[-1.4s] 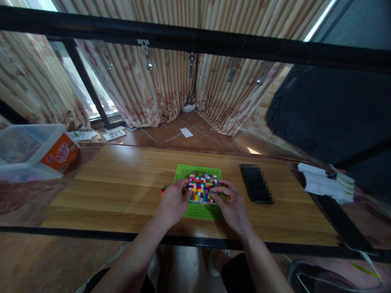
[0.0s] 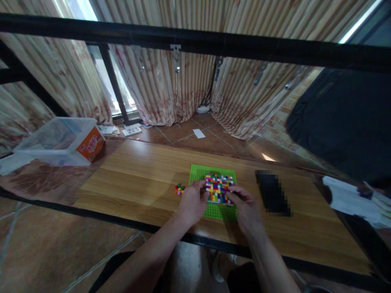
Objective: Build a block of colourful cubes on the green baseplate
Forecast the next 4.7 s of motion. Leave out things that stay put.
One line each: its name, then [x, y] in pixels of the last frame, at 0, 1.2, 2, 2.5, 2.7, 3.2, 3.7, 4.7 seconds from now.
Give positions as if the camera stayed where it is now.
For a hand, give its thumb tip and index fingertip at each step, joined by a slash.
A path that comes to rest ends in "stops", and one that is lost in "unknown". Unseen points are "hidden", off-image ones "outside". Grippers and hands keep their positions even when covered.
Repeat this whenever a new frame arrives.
handful of small colourful cubes: [180, 190] [184, 189] [187, 184] [209, 192] [210, 191] [212, 192] [206, 194] hidden
left hand: [206, 192]/[208, 184] [181, 191]/[187, 192] [188, 187]/[189, 186] [207, 191]/[207, 185] [208, 188]/[208, 184] [212, 191]/[212, 185] [210, 188]/[213, 185] [153, 150]/[147, 150]
right hand: [227, 192]/[229, 190] [235, 188]/[236, 186] [224, 191]/[219, 189] [213, 196]/[210, 185] [214, 192]/[210, 185] [214, 190]/[211, 191] [217, 191]/[212, 189] [240, 186]/[241, 184]

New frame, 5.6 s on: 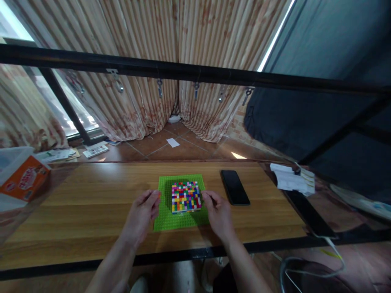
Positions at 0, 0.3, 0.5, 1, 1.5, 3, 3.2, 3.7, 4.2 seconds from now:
left hand: [165, 192]/[157, 201] [171, 190]/[165, 199] [173, 192]/[169, 201] [176, 194]/[173, 204] [177, 195]/[175, 203] [177, 195]/[173, 206] [179, 197]/[178, 202] [187, 202]/[184, 204] [186, 200]/[183, 208]
right hand: [204, 194]/[199, 196] [201, 196]/[198, 198] [199, 198]/[197, 200] [200, 198]/[198, 199] [200, 201]/[199, 200] [194, 198]/[198, 199] [199, 195]/[200, 195] [187, 206]/[181, 200] [191, 204]/[190, 202]

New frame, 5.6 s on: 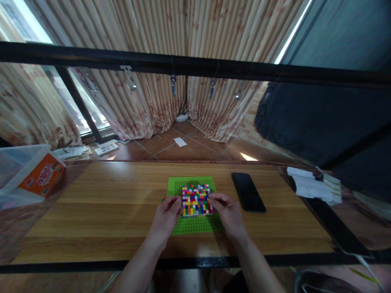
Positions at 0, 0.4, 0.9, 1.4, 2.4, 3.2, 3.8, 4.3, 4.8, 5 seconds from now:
handful of small colourful cubes: hidden hidden hidden [186, 208] hidden hidden hidden [173, 209] [178, 207] hidden
left hand: [186, 197]/[184, 201] [184, 199]/[184, 202] [181, 196]/[181, 195] [181, 196]/[189, 194] [175, 201]/[176, 193] [182, 199]/[182, 203] [182, 198]/[182, 202] [175, 192]/[181, 200] [179, 204]/[182, 202] [182, 206]/[183, 205]
right hand: [208, 199]/[209, 197] [207, 198]/[209, 198] [213, 196]/[211, 197] [197, 208]/[190, 200] [213, 200]/[214, 200] [212, 202]/[211, 202] [214, 199]/[215, 198] [210, 197]/[209, 198] stops

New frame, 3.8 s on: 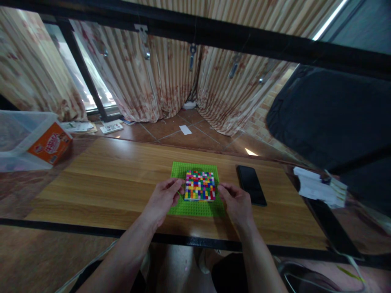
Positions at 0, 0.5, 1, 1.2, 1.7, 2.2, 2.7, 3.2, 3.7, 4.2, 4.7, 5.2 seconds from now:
left hand: [186, 181]/[185, 186] [180, 175]/[184, 184] [183, 187]/[185, 185] [185, 189]/[186, 188] [187, 191]/[187, 196] [184, 190]/[189, 195] [185, 191]/[186, 194] [188, 191]/[188, 193] [189, 191]/[187, 191] [189, 190]/[187, 191] [176, 172]/[182, 178] [181, 177]/[195, 179]
right hand: [217, 187]/[217, 186] [213, 184]/[212, 186] [212, 184]/[211, 186] [213, 184]/[211, 186] [213, 184]/[211, 186] [219, 181]/[212, 186] [217, 181]/[212, 187] [216, 182]/[212, 185] [216, 184]/[212, 185] [215, 183]/[212, 184] [212, 187]/[206, 185] [189, 190]/[182, 188]

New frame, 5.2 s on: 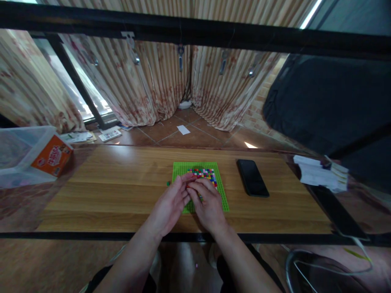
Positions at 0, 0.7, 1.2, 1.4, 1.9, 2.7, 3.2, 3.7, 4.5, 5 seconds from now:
green baseplate with colourful cube block: [197, 186] [197, 186] [197, 186] [197, 186] [197, 186] [197, 186] [195, 187] [182, 188] [186, 188] [186, 188]
left hand: [181, 176]/[195, 177] [187, 188]/[188, 186] [187, 190]/[191, 188] [187, 190]/[191, 188] [191, 187]/[191, 187] [193, 185]/[190, 184] [183, 175]/[184, 172] [163, 171]/[171, 176] [153, 184]/[150, 181] [153, 183]/[157, 184]
right hand: [190, 188]/[184, 187] [196, 190]/[189, 189] [193, 189]/[189, 188] [193, 189]/[190, 187] [196, 189]/[190, 187] [220, 177]/[218, 174] [211, 175]/[209, 171] [201, 178]/[197, 171] [207, 173]/[202, 172] [213, 172]/[208, 170]

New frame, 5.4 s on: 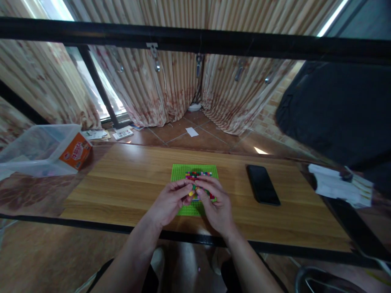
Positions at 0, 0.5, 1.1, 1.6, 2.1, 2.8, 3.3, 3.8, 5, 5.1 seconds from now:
handful of small colourful cubes: [191, 195] [192, 197] hidden hidden hidden hidden hidden [184, 185] hidden hidden
left hand: [196, 187]/[196, 186] [199, 191]/[198, 190] [181, 182]/[181, 187] [185, 188]/[186, 195] [186, 189]/[186, 195] [186, 189]/[188, 195] [183, 179]/[184, 186] [187, 183]/[187, 182] [183, 185]/[184, 183] [184, 186]/[186, 184]
right hand: [201, 190]/[194, 182] [199, 192]/[192, 188] [195, 191]/[191, 191] [194, 191]/[192, 193] [195, 188]/[195, 189] [192, 186]/[195, 190] [203, 183]/[200, 183] [196, 189]/[191, 186] [198, 189]/[194, 190] [197, 190]/[194, 190]

